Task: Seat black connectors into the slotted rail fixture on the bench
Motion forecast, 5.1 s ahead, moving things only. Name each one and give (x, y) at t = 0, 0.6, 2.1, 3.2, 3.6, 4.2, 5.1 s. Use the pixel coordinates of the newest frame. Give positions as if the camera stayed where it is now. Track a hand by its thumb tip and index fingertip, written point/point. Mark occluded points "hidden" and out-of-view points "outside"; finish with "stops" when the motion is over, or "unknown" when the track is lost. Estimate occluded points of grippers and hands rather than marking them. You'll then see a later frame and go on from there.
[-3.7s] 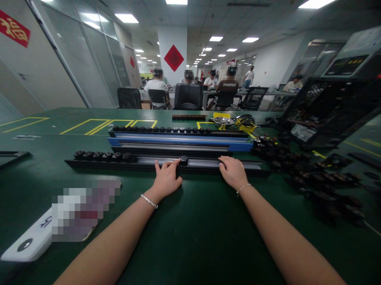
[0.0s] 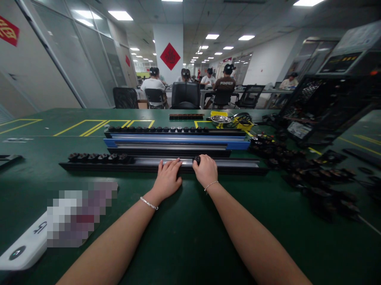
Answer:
small black connector: (198, 160) (198, 160) (206, 160) (208, 160) (213, 160) (215, 159) (220, 159)
right hand: (196, 161)/(197, 160) (195, 161)/(198, 158) (203, 161)/(204, 161) (206, 161)/(207, 162) (210, 161)/(211, 162) (212, 161)/(214, 161) (217, 162)/(219, 156)

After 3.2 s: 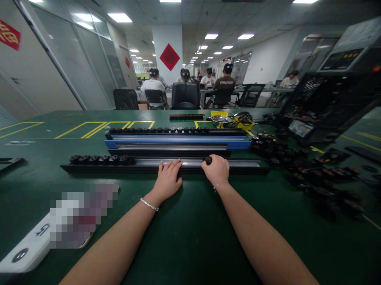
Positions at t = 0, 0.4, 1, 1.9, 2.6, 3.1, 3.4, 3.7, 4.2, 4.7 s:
small black connector: (209, 160) (214, 160) (216, 160) (220, 159) (222, 160) (225, 160) (225, 160) (226, 160) (230, 159) (232, 159)
right hand: (207, 161)/(207, 162) (211, 161)/(211, 162) (213, 161)/(214, 162) (218, 162)/(219, 156) (219, 162)/(220, 158) (221, 162)/(222, 157) (222, 162)/(223, 158) (223, 162)/(224, 156) (227, 162)/(228, 156) (229, 162)/(229, 155)

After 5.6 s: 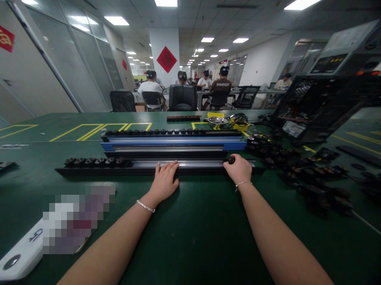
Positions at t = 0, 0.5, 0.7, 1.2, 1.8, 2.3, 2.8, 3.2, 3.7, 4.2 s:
small black connector: (232, 160) (233, 160) (234, 160) (237, 160) (239, 160) (240, 160) (244, 160) (244, 160) (247, 160) (249, 160)
right hand: (228, 162)/(230, 156) (230, 162)/(231, 156) (231, 162)/(233, 156) (233, 162)/(235, 156) (235, 163)/(236, 157) (237, 163)/(237, 156) (240, 162)/(243, 157) (241, 163)/(243, 157) (241, 163)/(245, 159) (243, 163)/(246, 159)

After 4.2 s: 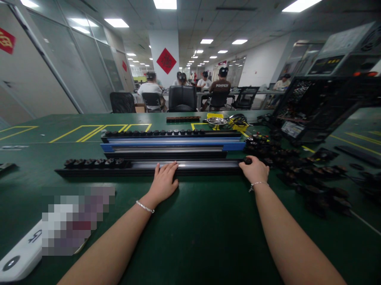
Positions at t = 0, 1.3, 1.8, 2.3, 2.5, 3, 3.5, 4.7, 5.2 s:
small black connector: (248, 161) (251, 161) (253, 161) (254, 160) (255, 160) (256, 160) (259, 161) (263, 161) (266, 162)
right hand: (242, 163)/(245, 159) (245, 163)/(249, 158) (247, 163)/(249, 158) (248, 163)/(252, 157) (248, 163)/(253, 157) (251, 163)/(254, 157) (252, 163)/(256, 156) (257, 163)/(261, 158) (260, 163)/(264, 158)

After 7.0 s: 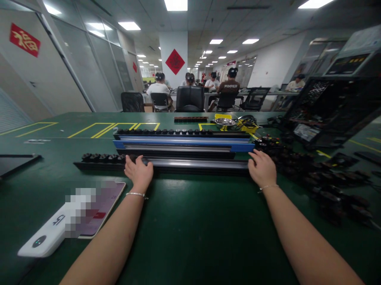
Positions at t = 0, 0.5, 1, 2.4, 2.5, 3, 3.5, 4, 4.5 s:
small black connector: hidden (134, 162) (136, 162) (139, 160) (139, 160) (141, 160) (142, 160) stops
right hand: (252, 161)/(248, 155) (245, 164)/(240, 159) (245, 164)/(240, 160) (245, 164)/(239, 160) (245, 164)/(239, 160) (245, 164)/(239, 160) (245, 164)/(239, 160) (245, 164)/(240, 160) (235, 163)/(232, 159)

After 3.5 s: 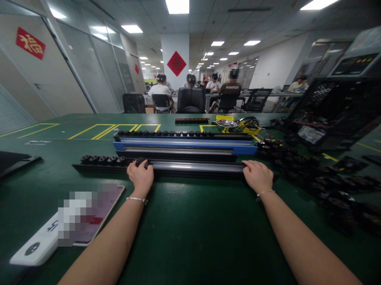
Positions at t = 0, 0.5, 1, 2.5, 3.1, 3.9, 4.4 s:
small black connector: (142, 162) (143, 163) (144, 163) (147, 163) (148, 163) stops
left hand: (148, 166)/(146, 162) (149, 166)/(148, 161) (150, 166)/(149, 161) (152, 166)/(152, 161) (154, 166)/(153, 162) stops
right hand: (248, 168)/(242, 163) (248, 167)/(242, 163) (237, 166)/(234, 162) (225, 172)/(223, 164) stops

